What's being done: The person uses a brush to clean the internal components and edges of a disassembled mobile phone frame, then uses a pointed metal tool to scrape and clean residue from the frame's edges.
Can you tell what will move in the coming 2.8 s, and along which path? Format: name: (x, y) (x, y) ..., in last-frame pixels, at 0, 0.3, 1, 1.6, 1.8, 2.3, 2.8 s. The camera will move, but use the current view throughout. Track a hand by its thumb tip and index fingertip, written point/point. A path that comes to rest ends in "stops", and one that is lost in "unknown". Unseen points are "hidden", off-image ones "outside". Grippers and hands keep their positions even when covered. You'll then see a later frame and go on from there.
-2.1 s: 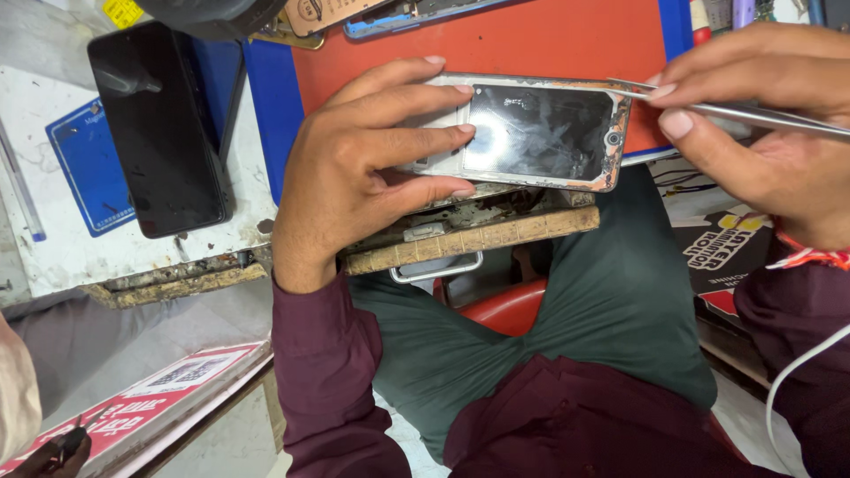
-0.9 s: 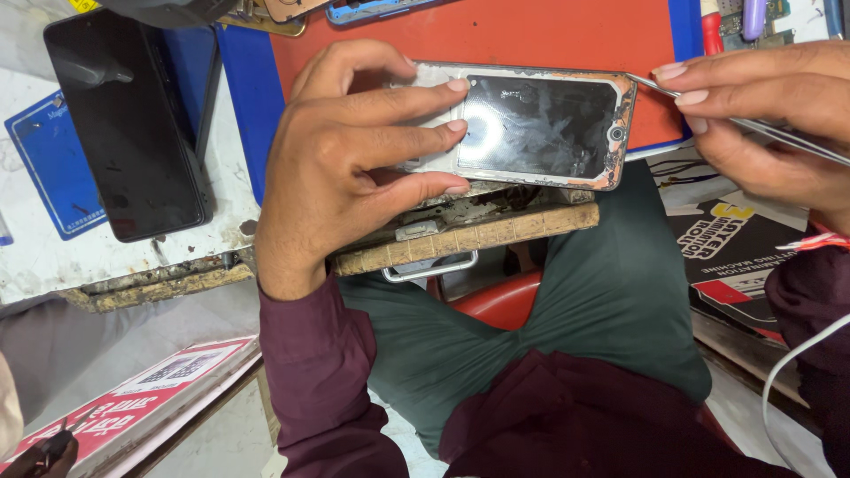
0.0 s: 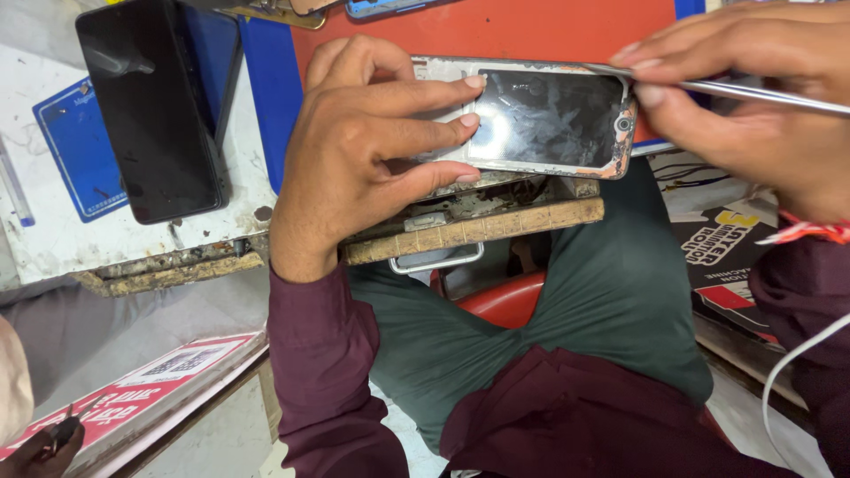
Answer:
metal tweezers: (724, 89) (694, 79) (592, 58) (584, 20) (566, 25) (530, 28) (507, 27)
right hand: (640, 89)/(643, 77) (619, 86)/(618, 69) (539, 69)/(538, 54) (522, 56)/(519, 44) (505, 56)/(492, 43) (471, 56)/(465, 42) (444, 67)/(431, 43)

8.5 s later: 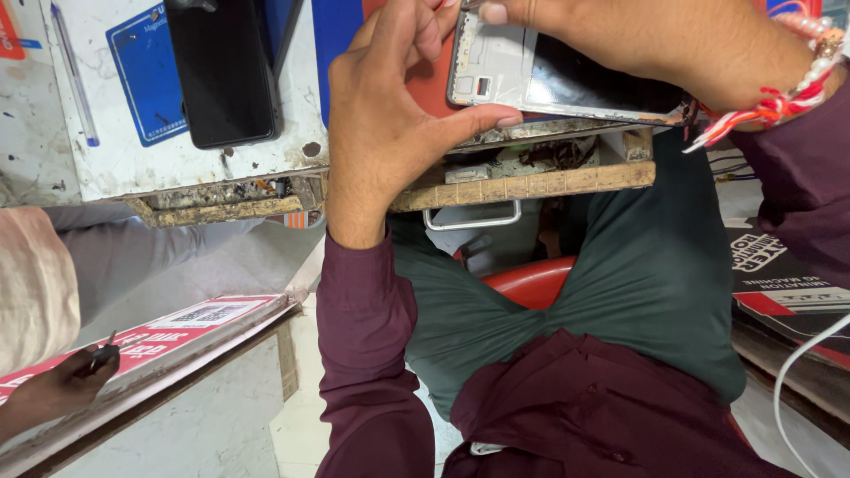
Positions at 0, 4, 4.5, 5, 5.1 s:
disassembled silver phone frame: (568, 69) (559, 74) (567, 68) (579, 60) (582, 59)
left hand: (514, 121)/(434, 10) (518, 121)/(433, 13) (501, 121)/(467, 31) (504, 118)/(477, 26) (505, 118)/(477, 25)

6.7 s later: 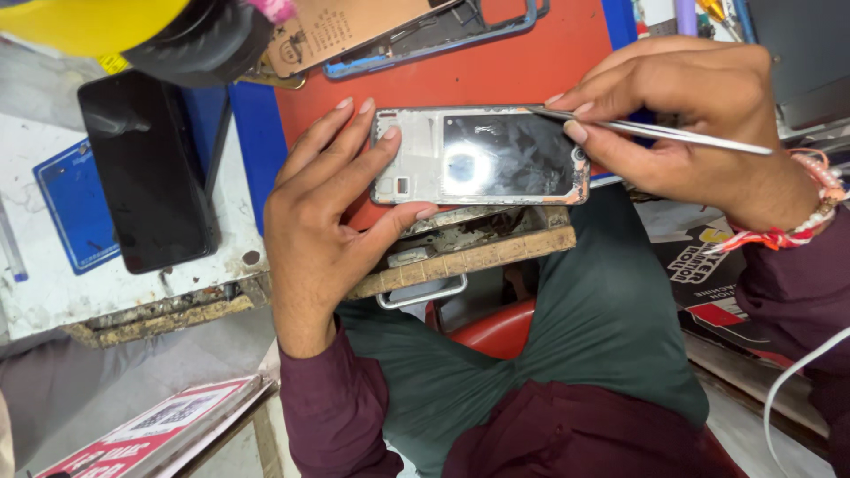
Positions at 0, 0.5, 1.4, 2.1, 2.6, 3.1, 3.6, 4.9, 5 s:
metal tweezers: (648, 130) (648, 139) (633, 127) (621, 139) (593, 135) (586, 140) (590, 131) (501, 118) (500, 124)
right hand: (579, 124)/(598, 116) (606, 137)/(601, 124) (577, 140)/(571, 117) (569, 144)/(563, 119) (555, 140)/(549, 116) (548, 141)/(542, 117) (547, 143)/(540, 118) (462, 140)/(444, 107) (461, 142)/(447, 109)

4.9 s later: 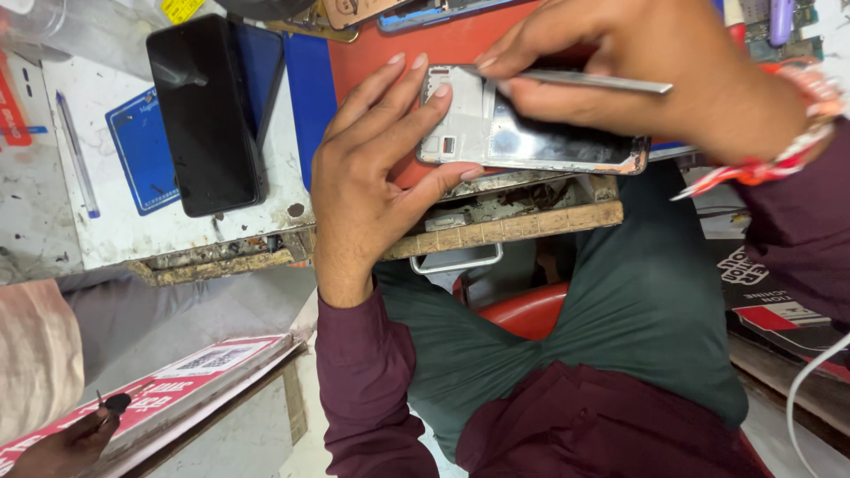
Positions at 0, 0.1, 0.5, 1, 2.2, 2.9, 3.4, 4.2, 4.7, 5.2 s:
metal tweezers: (564, 77) (562, 84) (571, 78) (720, 81) (766, 89) (602, 68) (686, 80) (705, 84) (657, 78) (616, 72)
right hand: (523, 97)/(507, 65) (521, 100)/(508, 68) (506, 93)/(499, 65) (637, 81)/(631, 55) (680, 85)/(682, 76) (533, 84)/(508, 59) (599, 85)/(569, 61) (606, 87)/(579, 63) unknown

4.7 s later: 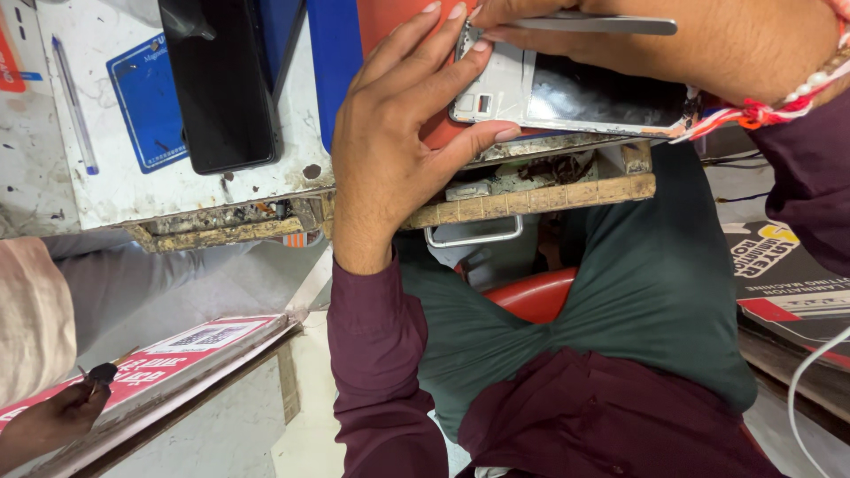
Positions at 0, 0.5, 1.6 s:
metal tweezers: (720, 49) (673, 43) (793, 65)

